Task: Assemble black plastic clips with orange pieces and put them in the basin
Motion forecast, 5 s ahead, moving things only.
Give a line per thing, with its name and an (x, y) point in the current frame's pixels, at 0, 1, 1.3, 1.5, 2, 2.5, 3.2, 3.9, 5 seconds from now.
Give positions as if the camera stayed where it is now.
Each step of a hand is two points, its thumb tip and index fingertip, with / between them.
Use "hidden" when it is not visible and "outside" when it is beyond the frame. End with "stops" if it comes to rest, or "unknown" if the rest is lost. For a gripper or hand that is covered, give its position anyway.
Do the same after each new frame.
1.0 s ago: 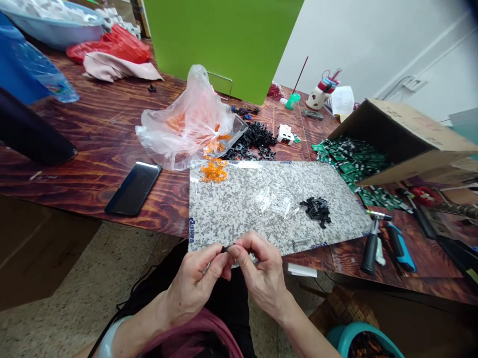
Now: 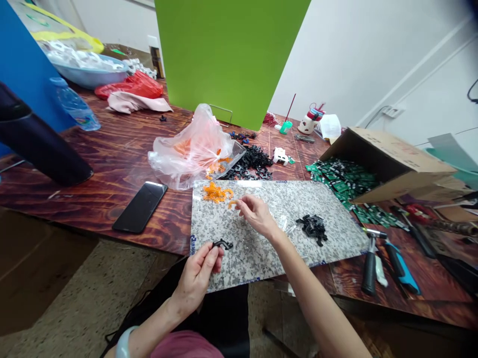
black plastic clip: (223, 244) (225, 249) (224, 250) (225, 249) (226, 248) (226, 248) (232, 260) (235, 264) (225, 295)
orange plastic piece: (232, 203) (230, 253) (233, 248) (235, 252) (227, 252) (228, 253) (233, 263) (235, 268) (226, 290)
left hand: (217, 250)/(223, 257) (228, 259)/(225, 267) (228, 259)/(227, 270) (229, 261)/(229, 267) (226, 259)/(229, 268) (226, 259)/(227, 271) (229, 269)/(235, 274) (232, 273)/(238, 272) (226, 302)/(227, 311)
right hand: (236, 201)/(236, 208) (240, 255)/(232, 255) (240, 255)/(240, 246) (243, 253)/(240, 248) (237, 254)/(230, 248) (237, 256)/(230, 250) (238, 263)/(234, 259) (242, 268)/(238, 264) (376, 239)/(378, 238)

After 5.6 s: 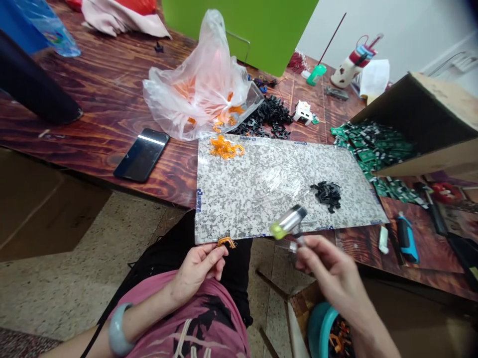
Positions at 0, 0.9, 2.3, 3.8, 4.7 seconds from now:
black plastic clip: (226, 245) (226, 245) (244, 261) hidden hidden
orange plastic piece: (227, 241) (227, 241) (243, 265) hidden hidden
small hammer with black handle: (299, 242) (282, 257) (378, 220) (386, 233) (386, 233)
left hand: (227, 248)/(228, 257) (227, 248)/(226, 257) (236, 267)/(242, 273) (246, 279)/(251, 271) (252, 249)/(260, 249)
right hand: (302, 250)/(299, 249) (271, 261)/(264, 241) (361, 213)/(364, 204) (376, 249)/(370, 241) (326, 188)/(318, 188)

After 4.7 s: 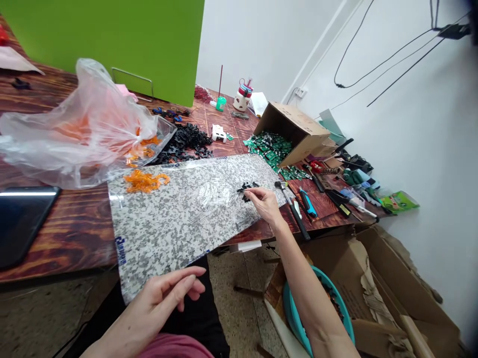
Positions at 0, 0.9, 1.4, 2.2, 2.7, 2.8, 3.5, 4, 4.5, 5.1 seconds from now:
black plastic clip: (246, 191) (165, 255) (160, 247) (162, 252) (163, 256) (164, 257) (164, 276) (169, 266) (164, 261) (167, 250)
small white plastic pin: hidden hidden hidden (162, 266) (163, 269) (164, 268) (180, 263) (190, 260) (187, 261) hidden
left hand: (193, 277)/(206, 271) (165, 256)/(175, 255) (157, 252)/(170, 243) (160, 259)/(175, 252) (161, 260)/(173, 260) (162, 262)/(175, 263) (168, 275)/(177, 290) (164, 264)/(176, 267) (169, 262)/(179, 261) (168, 254)/(178, 254)
right hand: (245, 193)/(242, 194) (201, 215)/(203, 216) (193, 231)/(192, 235) (166, 268)/(166, 277) (169, 268)/(171, 270) (172, 265)/(174, 267) (172, 281)/(191, 269) (178, 272)/(189, 259) (176, 266)/(168, 254) (176, 264)/(170, 266)

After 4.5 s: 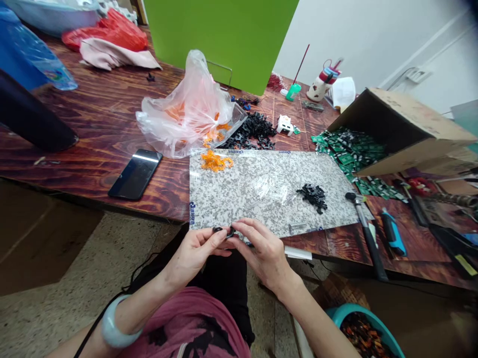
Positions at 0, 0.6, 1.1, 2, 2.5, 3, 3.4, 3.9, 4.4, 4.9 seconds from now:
black plastic clip: (226, 232) (229, 223) (229, 225) (228, 234) (225, 244) (229, 241) (231, 221) (226, 224) (215, 211) (213, 214)
small white plastic pin: (245, 240) hidden hidden (232, 240) hidden hidden hidden hidden hidden hidden
left hand: (230, 234)/(236, 237) (230, 227)/(237, 230) (230, 230)/(237, 232) (229, 240)/(233, 253) (232, 251)/(233, 270) (230, 240)/(232, 252) (231, 228)/(238, 233) (227, 230)/(231, 244) (212, 214)/(215, 228) (202, 208)/(215, 225)
right hand: (234, 240)/(230, 227) (234, 239)/(229, 238) (232, 241)/(227, 245) (234, 241)/(240, 245) (232, 252)/(246, 249) (237, 249)/(236, 242) (233, 238)/(237, 237) (233, 223)/(230, 228) (222, 189)/(224, 198) (236, 165)/(236, 166)

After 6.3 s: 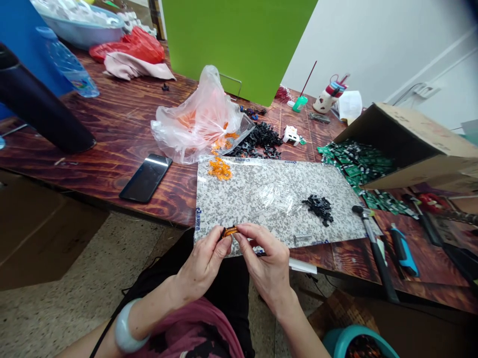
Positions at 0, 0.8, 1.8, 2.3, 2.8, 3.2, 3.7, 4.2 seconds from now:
black plastic clip: (228, 230) (229, 232) (235, 249) (235, 252) (244, 256) (313, 286) hidden hidden
orange plastic piece: (231, 232) (231, 236) (233, 253) (234, 256) (243, 260) (312, 283) hidden hidden
left hand: (230, 239)/(230, 249) (229, 241)/(228, 255) (229, 258)/(229, 271) (229, 258)/(229, 272) (236, 264)/(233, 281) (252, 269)/(260, 250) (238, 257)/(247, 253) (238, 260)/(244, 258)
right hand: (242, 238)/(235, 231) (240, 241)/(235, 233) (239, 256)/(235, 252) (238, 260)/(235, 252) (247, 265)/(245, 263) (320, 293)/(313, 291) (406, 336)/(398, 332) (310, 204)/(305, 196)

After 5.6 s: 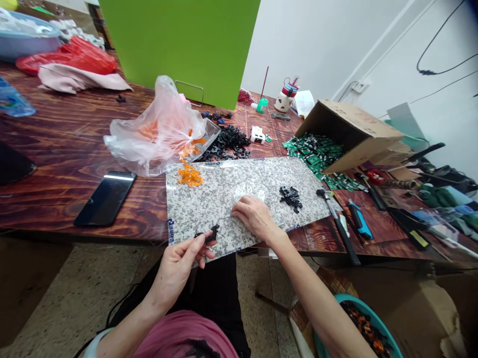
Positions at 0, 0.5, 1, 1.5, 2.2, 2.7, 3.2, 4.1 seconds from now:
black plastic clip: (210, 234) (209, 230) (211, 234) (210, 234) (210, 236) (211, 243) (208, 243) (204, 254)
small white plastic pin: hidden (207, 241) (208, 252) (207, 252) (207, 249) hidden hidden hidden
left hand: (207, 237)/(215, 237) (204, 238)/(210, 255) (207, 240)/(214, 252) (207, 239)/(215, 248) (207, 240)/(212, 252) (207, 248)/(210, 262) (204, 247)/(207, 264) (206, 258)/(207, 279)
right hand: (234, 212)/(235, 215) (213, 246)/(212, 252) (214, 247)/(213, 254) (212, 248)/(211, 255) (211, 247)/(214, 256) (215, 248)/(220, 253) (213, 251)/(216, 255) (208, 261)/(222, 257)

